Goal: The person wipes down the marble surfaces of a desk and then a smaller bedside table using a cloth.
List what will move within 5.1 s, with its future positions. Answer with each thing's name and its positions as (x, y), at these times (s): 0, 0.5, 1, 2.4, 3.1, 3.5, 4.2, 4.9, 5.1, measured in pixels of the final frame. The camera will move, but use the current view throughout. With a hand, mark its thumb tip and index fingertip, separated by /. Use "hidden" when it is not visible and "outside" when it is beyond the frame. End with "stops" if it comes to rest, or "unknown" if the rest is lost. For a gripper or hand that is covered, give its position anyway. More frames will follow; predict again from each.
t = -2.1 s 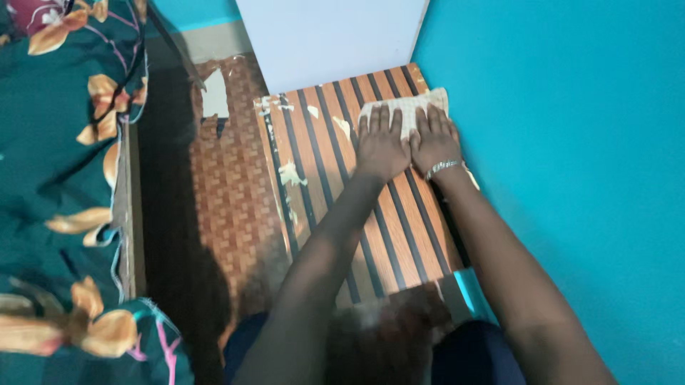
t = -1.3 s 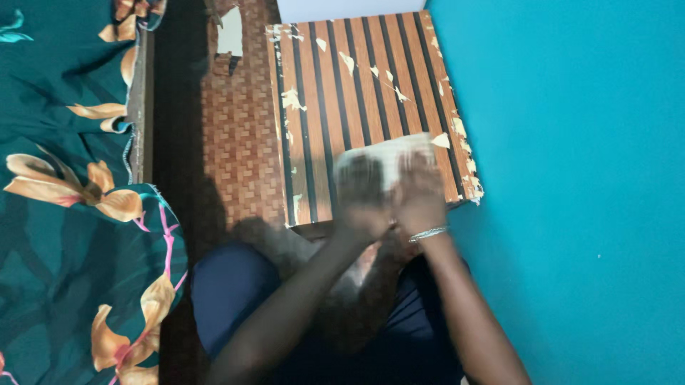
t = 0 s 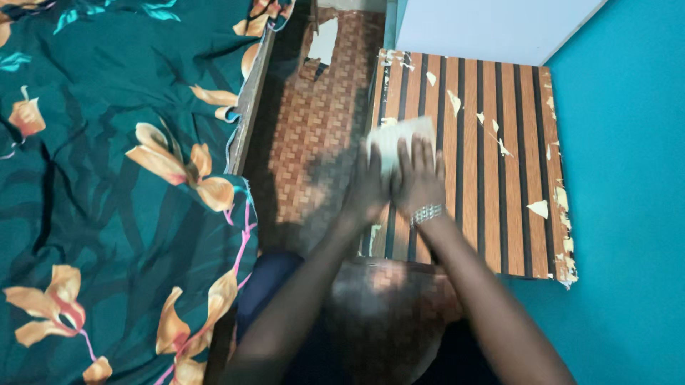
folded off-white cleaning cloth: (398, 148) (398, 94) (403, 159) (431, 97) (517, 123) (465, 178) (530, 215) (505, 194) (481, 220)
left hand: (393, 171)/(371, 139) (383, 114)/(369, 90) (402, 181)/(384, 149) (428, 118)/(420, 89) (512, 137)/(508, 105) (458, 203)/(455, 168) (521, 235)/(521, 197) (502, 214)/(496, 178) (471, 248)/(470, 213)
right hand: (396, 174)/(405, 140) (389, 117)/(397, 88) (404, 184)/(415, 151) (433, 119)/(439, 90) (514, 141)/(529, 117) (457, 201)/(480, 172) (525, 236)/(552, 214) (504, 213)/(524, 187) (481, 242)/(503, 214)

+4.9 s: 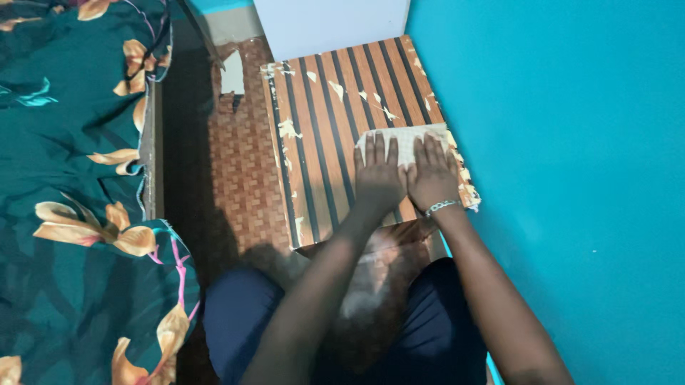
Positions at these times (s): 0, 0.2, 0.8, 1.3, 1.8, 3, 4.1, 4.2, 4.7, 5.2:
folded off-white cleaning cloth: (404, 149) (388, 178) (371, 130) (380, 111) (391, 109) (315, 88) (398, 149) (371, 165) (415, 173) (322, 196)
left hand: (406, 167)/(391, 138) (386, 206)/(375, 175) (370, 157)/(358, 128) (379, 129)/(367, 102) (388, 123)/(379, 95) (317, 103)/(301, 81) (396, 171)/(381, 139) (374, 186)/(353, 158) (422, 193)/(400, 161) (328, 228)/(307, 199)
right hand: (410, 165)/(418, 137) (396, 197)/(405, 166) (378, 149)/(387, 119) (385, 129)/(394, 104) (393, 126)/(406, 99) (323, 103)/(327, 75) (400, 169)/(416, 139) (372, 186)/(386, 152) (425, 193)/(436, 163) (332, 223)/(335, 188)

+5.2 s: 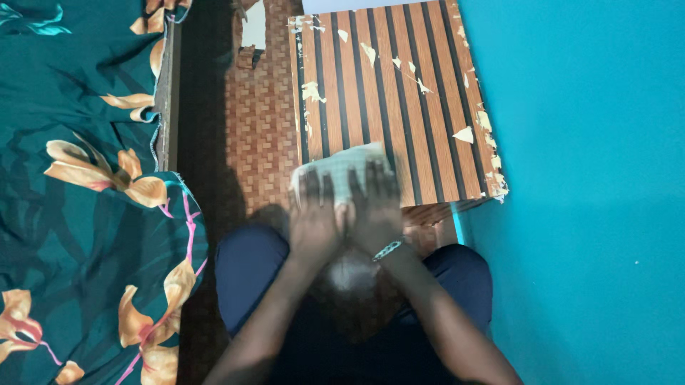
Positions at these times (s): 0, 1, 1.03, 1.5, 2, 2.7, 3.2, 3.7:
folded off-white cleaning cloth: (341, 175) (327, 90) (328, 87) (396, 62) (412, 38) (396, 129) (350, 167) (451, 88)
left hand: (344, 209)/(325, 177) (330, 113)/(310, 88) (331, 111)/(311, 85) (396, 83)/(383, 53) (408, 53)/(398, 28) (401, 151)/(382, 119) (350, 200)/(334, 167) (447, 107)/(439, 76)
right hand: (348, 205)/(356, 169) (335, 114)/(342, 82) (337, 109)/(343, 78) (402, 84)/(416, 55) (414, 53)/(431, 29) (402, 153)/(415, 119) (353, 195)/(368, 160) (454, 107)/(476, 81)

